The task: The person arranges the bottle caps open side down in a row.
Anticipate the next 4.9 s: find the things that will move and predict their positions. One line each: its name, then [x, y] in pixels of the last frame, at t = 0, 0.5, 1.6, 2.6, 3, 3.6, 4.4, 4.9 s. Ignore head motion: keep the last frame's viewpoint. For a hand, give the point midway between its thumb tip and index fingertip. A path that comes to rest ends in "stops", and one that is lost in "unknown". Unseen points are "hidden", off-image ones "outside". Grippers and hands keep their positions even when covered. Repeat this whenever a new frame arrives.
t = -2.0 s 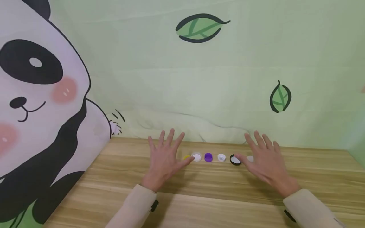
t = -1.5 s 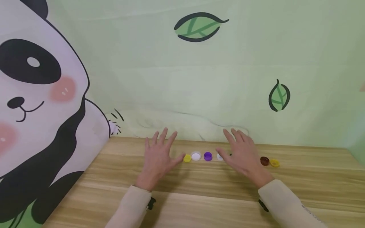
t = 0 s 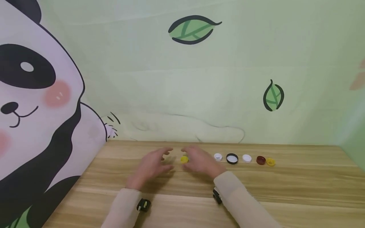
yellow bottle cap with printed top: [184, 160] [184, 160] [183, 159] [189, 158] [187, 161] [185, 169] [182, 179] [182, 181]
left hand: [171, 154] [179, 158] [181, 156] [185, 155] [185, 158] [183, 166] [180, 174] [180, 177]
right hand: [180, 154] [182, 157] [183, 156] [188, 153] [187, 157] [185, 165] [183, 174] [184, 177]

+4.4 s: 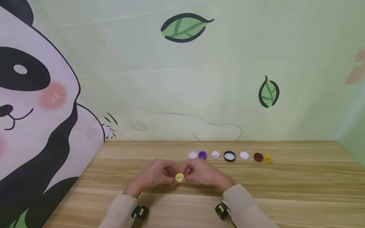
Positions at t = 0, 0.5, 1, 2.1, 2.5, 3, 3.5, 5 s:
yellow bottle cap with printed top: [180, 177] [179, 180] [179, 182] [179, 184] stops
right hand: [181, 173] [181, 176] [181, 177] [182, 178] [182, 179] [181, 178] [182, 169] [193, 148]

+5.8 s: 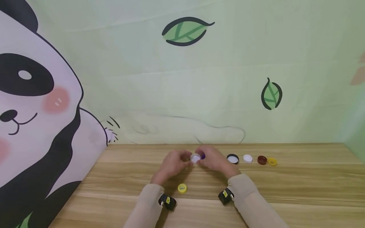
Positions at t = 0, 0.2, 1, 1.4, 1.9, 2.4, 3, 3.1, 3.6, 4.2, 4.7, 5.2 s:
plain white bottle cap: [196, 158] [196, 159] [194, 160] [195, 163] [197, 165] [197, 165] [198, 166] [198, 166] [198, 168] [197, 178] [197, 181] [197, 184]
left hand: [189, 156] [190, 156] [188, 156] [190, 160] [192, 162] [192, 159] [194, 162] [194, 163] [194, 166] [193, 175] [193, 178] [193, 180]
right hand: [194, 156] [193, 156] [192, 154] [195, 159] [198, 161] [197, 159] [196, 160] [197, 160] [196, 166] [196, 174] [196, 177] [197, 180]

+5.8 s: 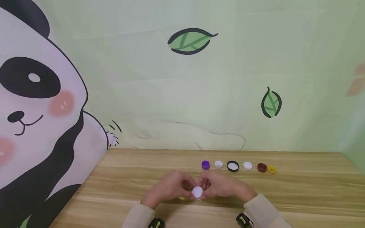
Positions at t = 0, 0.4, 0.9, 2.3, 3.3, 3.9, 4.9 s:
purple bottle cap: [205, 165] [205, 165] [205, 165] [205, 165] [205, 165] [205, 163] [211, 172]
left hand: [193, 187] [193, 188] [193, 185] [199, 158] [198, 161] [199, 161] [206, 168]
right hand: [197, 187] [197, 188] [197, 187] [205, 156] [202, 160] [201, 158] [208, 169]

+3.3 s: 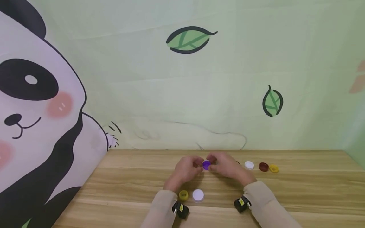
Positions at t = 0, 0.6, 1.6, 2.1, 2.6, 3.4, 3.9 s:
purple bottle cap: [206, 165] [206, 163] [212, 172] [213, 176] [212, 181] [213, 185] [213, 190]
left hand: [199, 161] [200, 161] [207, 168] [207, 173] [206, 177] [207, 182] [206, 186]
right hand: [203, 160] [202, 158] [209, 169] [210, 169] [209, 175] [210, 182] [210, 186]

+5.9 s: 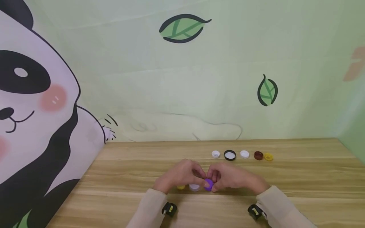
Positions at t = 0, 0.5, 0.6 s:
left hand: [203, 177] [202, 162] [203, 159]
right hand: [206, 180] [208, 167] [209, 163]

